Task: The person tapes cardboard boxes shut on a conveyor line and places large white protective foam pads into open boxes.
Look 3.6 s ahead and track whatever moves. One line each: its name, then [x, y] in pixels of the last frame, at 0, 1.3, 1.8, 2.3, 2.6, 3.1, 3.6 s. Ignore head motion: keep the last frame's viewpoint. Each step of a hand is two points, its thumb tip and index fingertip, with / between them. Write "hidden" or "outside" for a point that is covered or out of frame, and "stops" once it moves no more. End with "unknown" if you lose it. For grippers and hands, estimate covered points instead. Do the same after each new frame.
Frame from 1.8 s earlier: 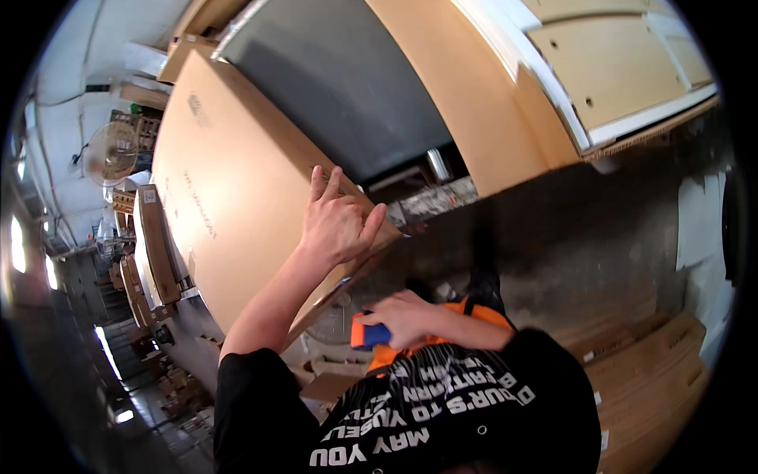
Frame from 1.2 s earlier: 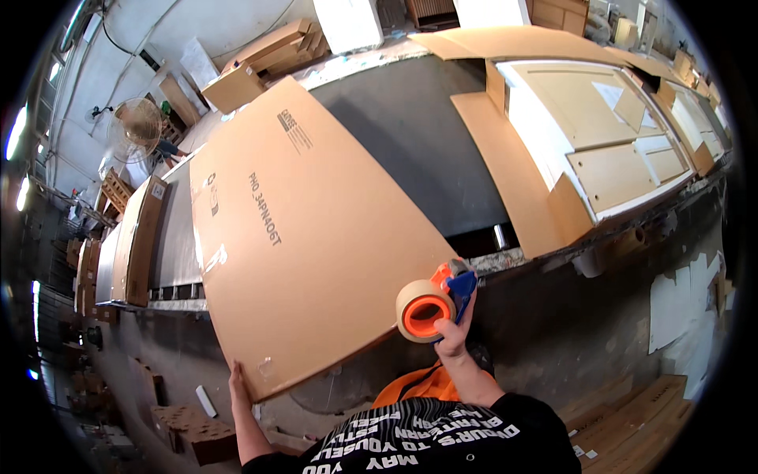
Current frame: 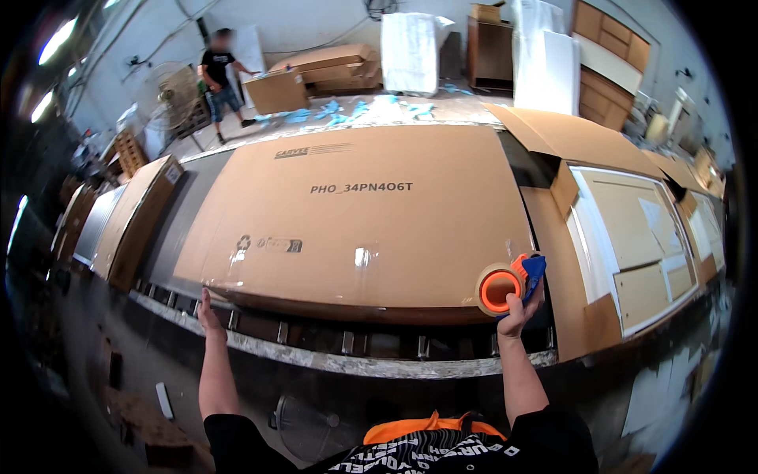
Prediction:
large printed cardboard box: [349, 219] [364, 226] [353, 235] [353, 230] [361, 242] [351, 239] [350, 275]
orange and blue tape dispenser: [507, 286] [497, 227] [470, 247] [467, 239] [474, 249] [454, 162] [372, 246]
left hand: [201, 293]/[205, 295] [238, 400]/[243, 406] [204, 237]/[194, 227] [194, 215]/[193, 217] [180, 248]/[177, 252] [178, 300]/[172, 308] [199, 325]/[186, 337]
right hand: [511, 298]/[535, 267] [502, 239]/[506, 206] [480, 260]/[487, 231] [480, 252]/[487, 228] [483, 258]/[489, 227] [463, 164]/[455, 152] [382, 234]/[382, 226]

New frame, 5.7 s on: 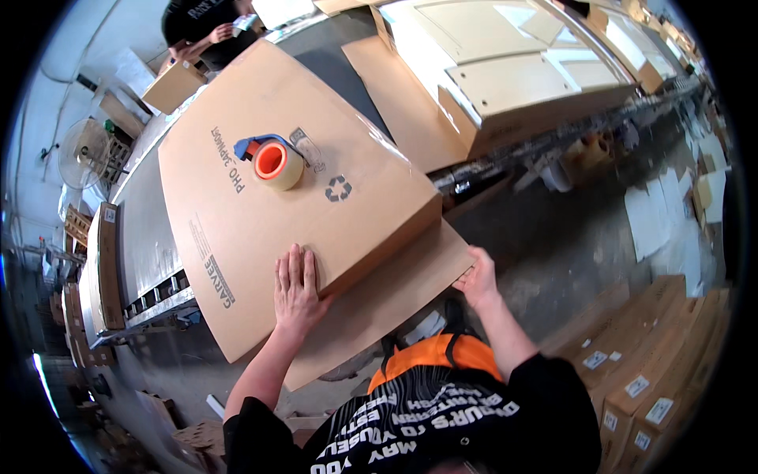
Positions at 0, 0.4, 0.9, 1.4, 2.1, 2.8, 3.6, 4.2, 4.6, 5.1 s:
large printed cardboard box: [278, 190] [254, 184] [258, 193] [270, 195] [246, 216] [239, 212] [253, 211] [255, 203] [250, 197] [249, 195]
orange and blue tape dispenser: [272, 160] [272, 160] [340, 139] [460, 263] [354, 312] [319, 332] [444, 272] [359, 273] [295, 331] [282, 338]
left hand: [333, 295]/[310, 250] [381, 263]/[360, 217] [382, 256]/[367, 210] [381, 255]/[365, 210] [267, 338]/[228, 298] [273, 329]/[243, 291] [196, 324]/[189, 308] [205, 331]/[212, 313] [231, 336]/[216, 308] [237, 335]/[226, 300]
right hand: [475, 238]/[455, 237] [403, 198]/[410, 199] [343, 146]/[342, 111] [462, 270]/[459, 249] [357, 335]/[352, 309] [295, 350]/[299, 340] [453, 275]/[431, 251] [369, 284]/[374, 249] [299, 340]/[311, 307] [286, 348]/[301, 315]

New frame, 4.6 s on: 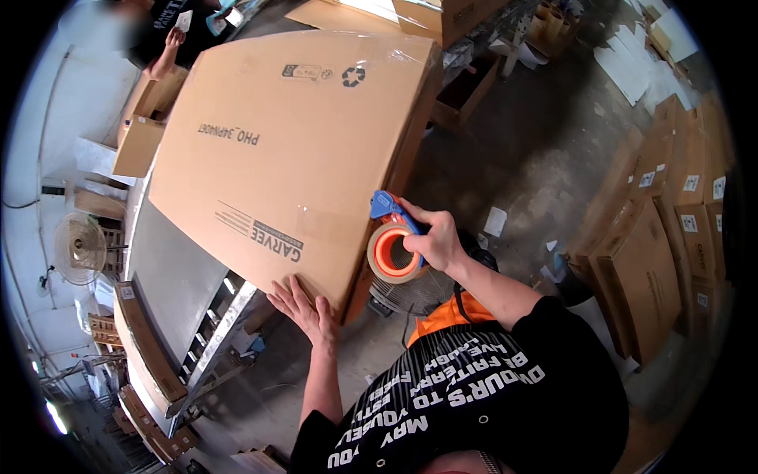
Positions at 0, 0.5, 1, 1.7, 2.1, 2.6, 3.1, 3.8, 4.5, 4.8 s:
large printed cardboard box: [278, 148] [272, 160] [272, 160] [272, 160] [272, 160] [272, 160] [272, 160] [265, 169] [254, 185] [267, 180]
orange and blue tape dispenser: [396, 241] [386, 255] [358, 318] [310, 365] [324, 365] [303, 354] [366, 330] [348, 364] [476, 210] [464, 179]
left hand: [322, 296]/[289, 277] [334, 277]/[304, 242] [399, 166]/[398, 164] [331, 333]/[343, 310] [318, 332]/[343, 308] [320, 343]/[342, 322] [313, 335]/[340, 326] [324, 352]/[325, 332] [409, 116]/[385, 113] [425, 193]/[411, 155]
right hand: [409, 241]/[402, 203] [399, 257]/[395, 216] [365, 329]/[369, 286] [310, 372]/[311, 348] [327, 371]/[324, 349] [303, 363]/[305, 338] [365, 341]/[368, 311] [356, 371]/[342, 355] [484, 213]/[479, 187] [475, 177]/[452, 151]

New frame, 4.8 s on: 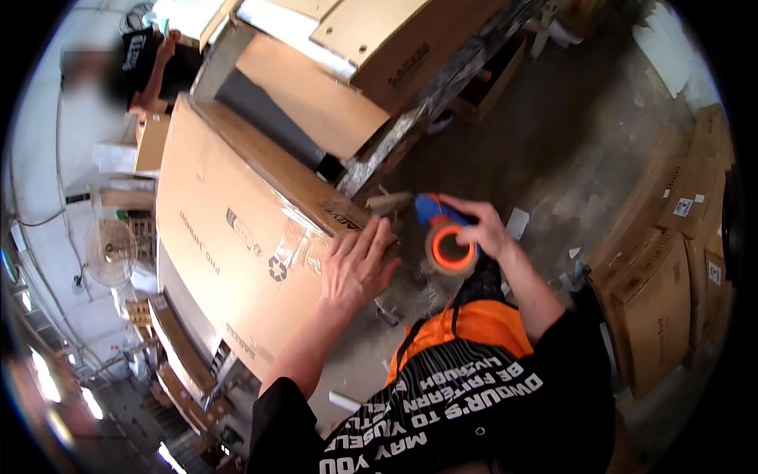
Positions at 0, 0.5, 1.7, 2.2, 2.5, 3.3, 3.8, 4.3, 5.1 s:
large printed cardboard box: [243, 237] [239, 241] [224, 259] [224, 259] [203, 271] [192, 254] hidden hidden hidden
orange and blue tape dispenser: [448, 237] [372, 331] [376, 210] [380, 244] [322, 292] [298, 292] [613, 117] outside hidden
left hand: [397, 259]/[377, 221] [385, 259]/[367, 238] [332, 286]/[270, 260] [294, 342]/[265, 342] [279, 346]/[266, 344] [247, 326]/[237, 327] [591, 166]/[606, 150] outside outside
right hand: [461, 236]/[438, 198] [396, 338]/[374, 327] [386, 224]/[368, 174] [391, 260]/[364, 223] [337, 304]/[322, 248] [310, 304]/[284, 251] [627, 142]/[627, 96] [667, 133]/[666, 122] [663, 147]/[662, 155]

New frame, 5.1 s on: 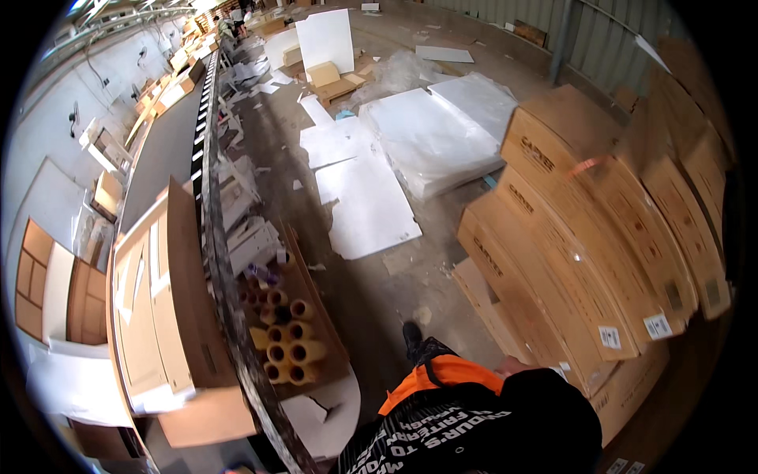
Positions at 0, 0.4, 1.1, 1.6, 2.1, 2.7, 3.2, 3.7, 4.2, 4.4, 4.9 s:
white foam sheet: [476, 104] [476, 104] [476, 104] [476, 104] [465, 107] [483, 103] [412, 95] [271, 56] [186, 102] [180, 108] [99, 250]
white foam sheet: hidden hidden hidden hidden hidden hidden hidden hidden hidden [219, 212] outside
left hand: [250, 452]/[236, 459] [323, 319]/[321, 322] [296, 159]/[296, 161] [347, 153]/[345, 158] [338, 140]/[334, 145] [307, 140]/[303, 146] [340, 103]/[332, 109] [257, 99]/[252, 111] [263, 123]/[243, 150] [264, 163]/[254, 182] [571, 384]/[548, 431]
right hand: [491, 373]/[496, 370] [377, 212]/[376, 205] [432, 192]/[437, 194] [436, 130]/[448, 126] [463, 117]/[461, 122] [483, 109]/[483, 112] [416, 121]/[415, 129] [343, 95]/[332, 98] [267, 95]/[260, 100] [241, 104]/[233, 110] [142, 195]/[143, 197]

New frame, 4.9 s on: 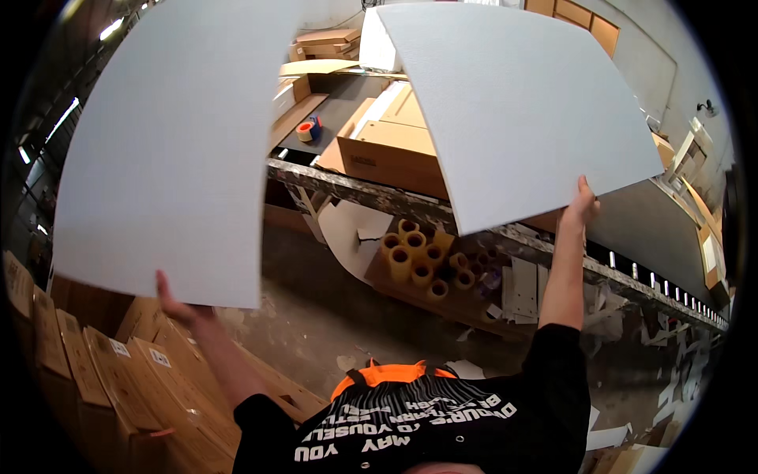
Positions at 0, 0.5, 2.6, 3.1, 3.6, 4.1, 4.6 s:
white foam sheet: [521, 107] [464, 75] [374, 95] stops
white foam sheet: [178, 154] [158, 156] [221, 72] [219, 98] [224, 99] [215, 78] [311, 54]
white foam sheet: [178, 159] [168, 147] [198, 68] [201, 88] [204, 85] [190, 89] [203, 76]
left hand: [159, 273]/[169, 253] [142, 245]/[138, 240] [174, 103]/[169, 103] [213, 111]/[214, 107] [217, 116]/[218, 112] [208, 127]/[209, 120] [216, 131]/[219, 128]
right hand: [582, 178]/[585, 181] [487, 104]/[506, 130] [279, 84]/[291, 87] [252, 117]/[260, 123] [227, 122]/[239, 126] [223, 92]/[235, 91] [279, 108]/[300, 105]

